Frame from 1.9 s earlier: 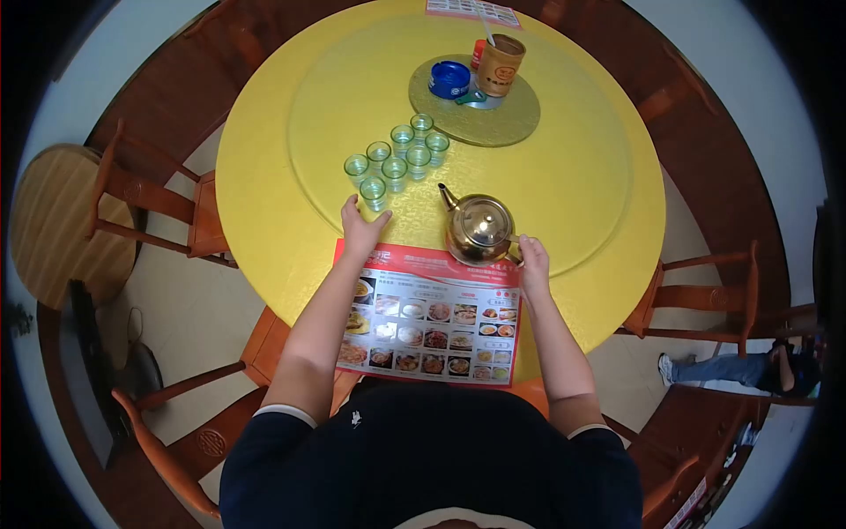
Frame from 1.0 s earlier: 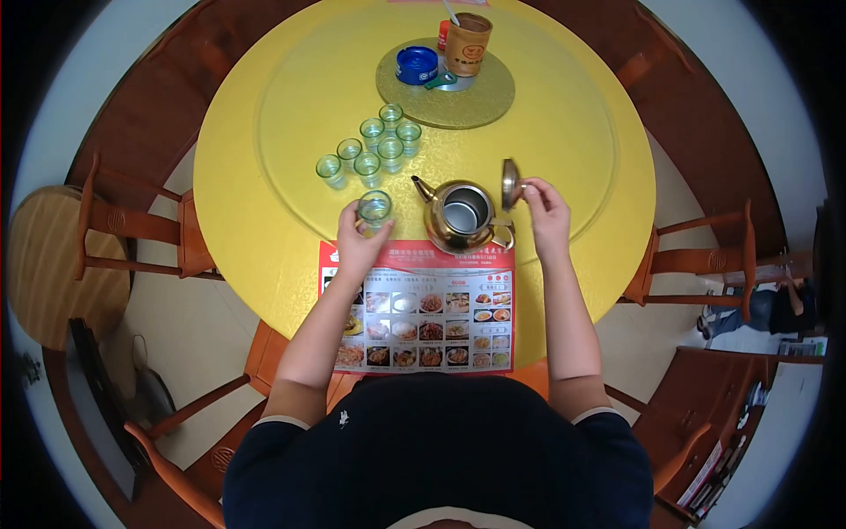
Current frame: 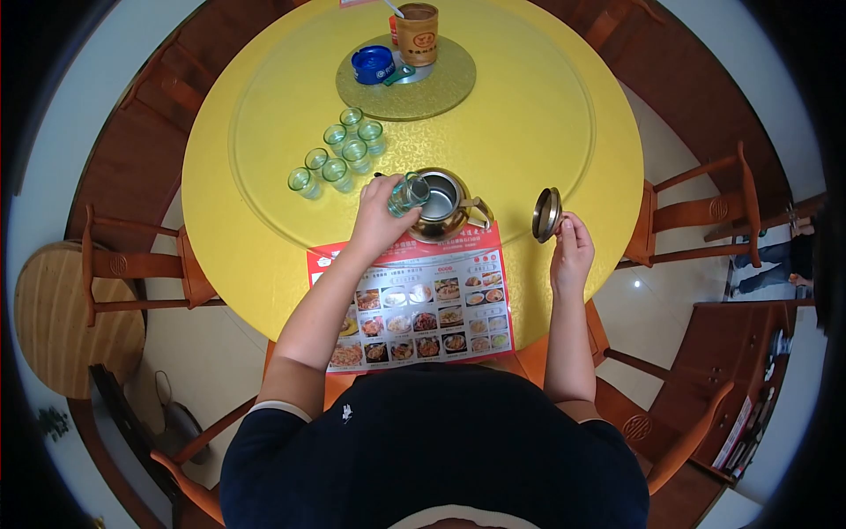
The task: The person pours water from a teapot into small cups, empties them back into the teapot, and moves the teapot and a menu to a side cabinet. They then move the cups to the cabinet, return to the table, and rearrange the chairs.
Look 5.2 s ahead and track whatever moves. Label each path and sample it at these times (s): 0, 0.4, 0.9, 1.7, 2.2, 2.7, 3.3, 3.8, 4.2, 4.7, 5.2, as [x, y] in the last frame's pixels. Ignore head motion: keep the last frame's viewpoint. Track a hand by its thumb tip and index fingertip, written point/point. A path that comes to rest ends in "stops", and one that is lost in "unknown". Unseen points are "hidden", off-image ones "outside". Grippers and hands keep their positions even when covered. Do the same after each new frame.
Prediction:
brass teapot lid: [546, 214] [550, 217] [549, 220] [554, 222] [548, 220] [550, 219] [550, 227] [551, 232] [561, 240] stops
small green glass cup: [408, 194] [411, 194] [414, 194] [424, 190] [360, 228] stops
small green glass cup: [303, 183] [303, 183] [303, 183] [303, 183] [303, 183] [303, 183] [295, 188] [390, 217] [402, 205] [411, 200] [418, 194]
left hand: [415, 210]/[400, 178] [414, 210]/[404, 177] [411, 210]/[410, 177] [420, 205]/[435, 184] [375, 236]/[347, 220] [352, 234]/[329, 216] [311, 193]/[292, 186] [397, 234]/[382, 205] [410, 223]/[396, 191] [415, 217]/[403, 185] [409, 207]/[418, 176]
right hand: [566, 222]/[560, 213] [571, 225]/[564, 216] [572, 227]/[565, 218] [574, 231]/[569, 220] [568, 228]/[560, 218] [568, 226]/[561, 217] [568, 233]/[562, 224] [571, 240]/[563, 231] [582, 248]/[575, 238] stops

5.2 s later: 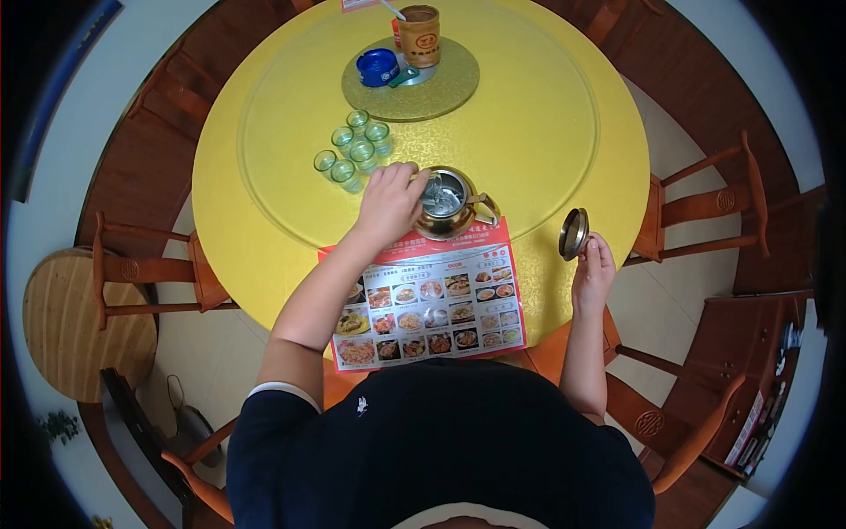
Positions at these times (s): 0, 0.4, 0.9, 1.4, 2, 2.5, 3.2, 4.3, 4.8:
small green glass cup: [426, 190] [429, 187] [319, 196] [343, 226] stops
small green glass cup: [325, 164] [325, 164] [325, 164] [325, 164] [325, 164] [325, 164] [307, 174] [417, 199] [427, 196]
left hand: [418, 203]/[425, 172] [426, 200]/[449, 186] [343, 204]/[319, 190] [358, 237]/[342, 217] [333, 180]/[316, 160] [330, 183]/[307, 159] [327, 188]/[307, 167] [423, 216]/[414, 181] [422, 211]/[428, 176]

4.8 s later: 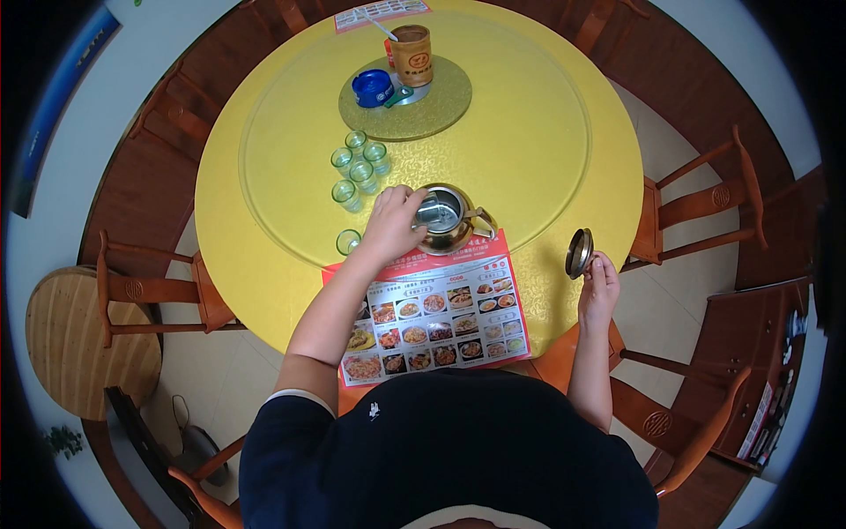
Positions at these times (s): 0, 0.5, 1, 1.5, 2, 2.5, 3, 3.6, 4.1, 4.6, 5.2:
small green glass cup: [426, 212] [425, 202] [306, 228] [321, 247] stops
small green glass cup: [345, 196] [345, 196] [345, 196] [345, 196] [343, 196] [325, 181] [396, 201] [408, 209] [415, 209] [421, 209] [382, 182]
left hand: [422, 227]/[426, 192] [427, 215]/[447, 200] [320, 236]/[296, 224] [335, 259]/[317, 242] [350, 210]/[328, 182] [341, 192]/[320, 170] [406, 219]/[372, 180] [417, 226]/[394, 189] [416, 223]/[407, 189] [419, 221]/[427, 191] [393, 198]/[370, 171]

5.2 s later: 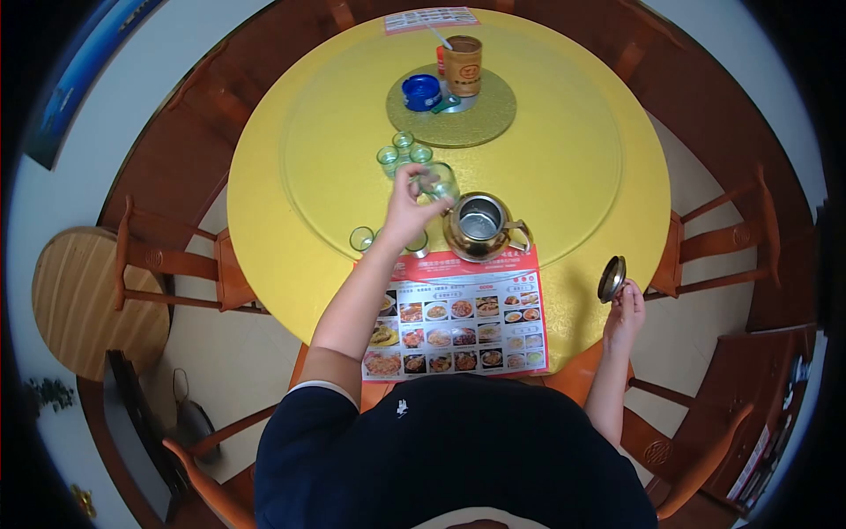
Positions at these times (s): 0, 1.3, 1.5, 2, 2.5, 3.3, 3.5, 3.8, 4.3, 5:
small green glass cup: [435, 183] [346, 227] [338, 232] stops
small green glass cup: [407, 175] [407, 175] [407, 175] [392, 171] [425, 200] [456, 210] [459, 211] [464, 212] [468, 203] [403, 199]
left hand: [444, 200]/[425, 171] [361, 199]/[339, 182] [414, 188]/[388, 170] [408, 183]/[383, 169] [437, 213]/[416, 187] [458, 227]/[450, 194] [459, 227]/[452, 193] [461, 227]/[461, 194] [469, 218]/[488, 205] [407, 212]/[395, 185]

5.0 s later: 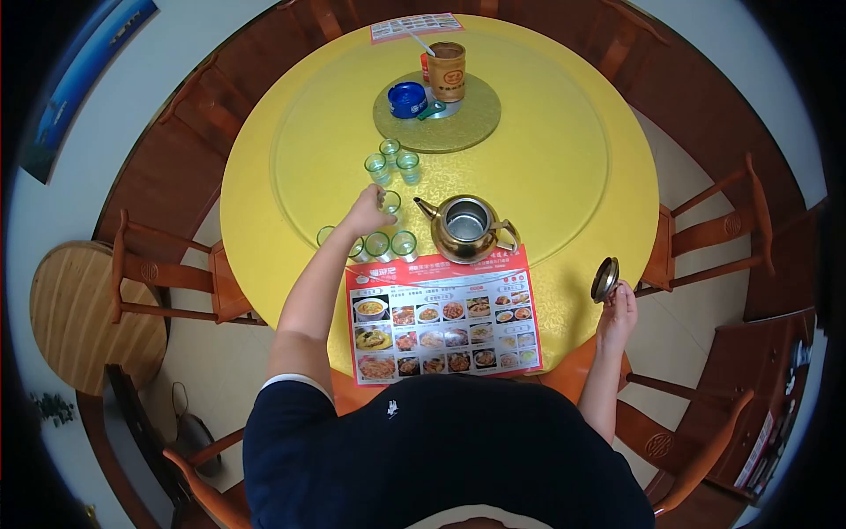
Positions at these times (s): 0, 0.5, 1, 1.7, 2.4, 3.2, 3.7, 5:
brass teapot lid: [604, 279] [608, 279] [609, 271] [608, 259] [621, 285] [626, 293] [629, 298] [620, 288]
small green glass cup: [377, 168] [377, 168] [377, 168] [357, 163] [436, 217] [447, 217] [455, 216] [370, 212]
left hand: [394, 217]/[382, 191] [398, 229]/[393, 202] [377, 181]/[355, 164] [373, 175]/[353, 162] [445, 234]/[428, 207] [446, 236]/[439, 204] [445, 232]/[451, 206] [368, 226]/[362, 202]
right hand: [622, 288]/[616, 280] [625, 287]/[619, 280] [626, 279]/[621, 273] [625, 267]/[620, 260] [637, 295]/[632, 287] unknown

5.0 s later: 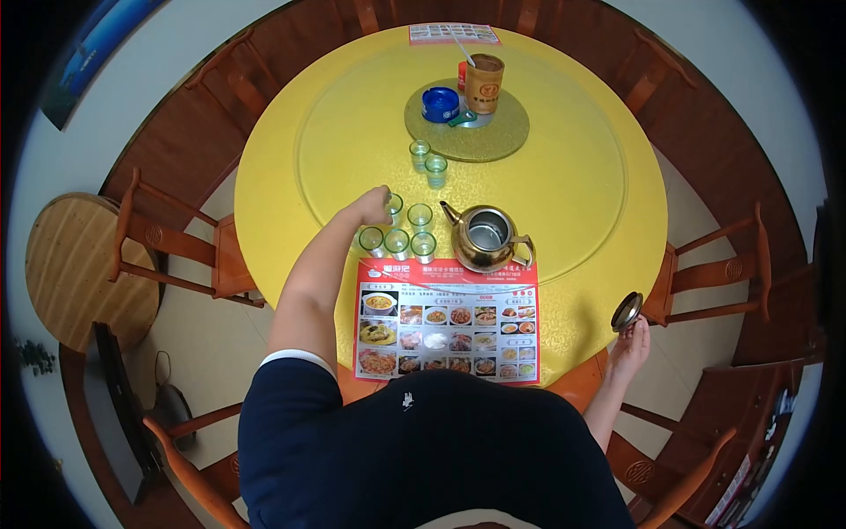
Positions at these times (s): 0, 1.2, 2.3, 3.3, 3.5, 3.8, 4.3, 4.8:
brass teapot lid: [627, 312] [623, 299] [633, 328] [639, 331] [640, 332] [640, 333] [639, 335] hidden
small green glass cup: [436, 171] [438, 167] [465, 217] [475, 223] [479, 223] [483, 223] [489, 222] [492, 224]
left hand: [390, 221]/[388, 197] [444, 178]/[430, 151] [470, 237]/[458, 198] [474, 241]/[475, 201] [475, 241]/[478, 202] [476, 238]/[487, 203] [478, 226]/[506, 211] [486, 228]/[507, 211]
right hand: [641, 324]/[637, 316] [637, 309]/[632, 303] [646, 339]/[643, 332] [652, 343]/[648, 335] stops

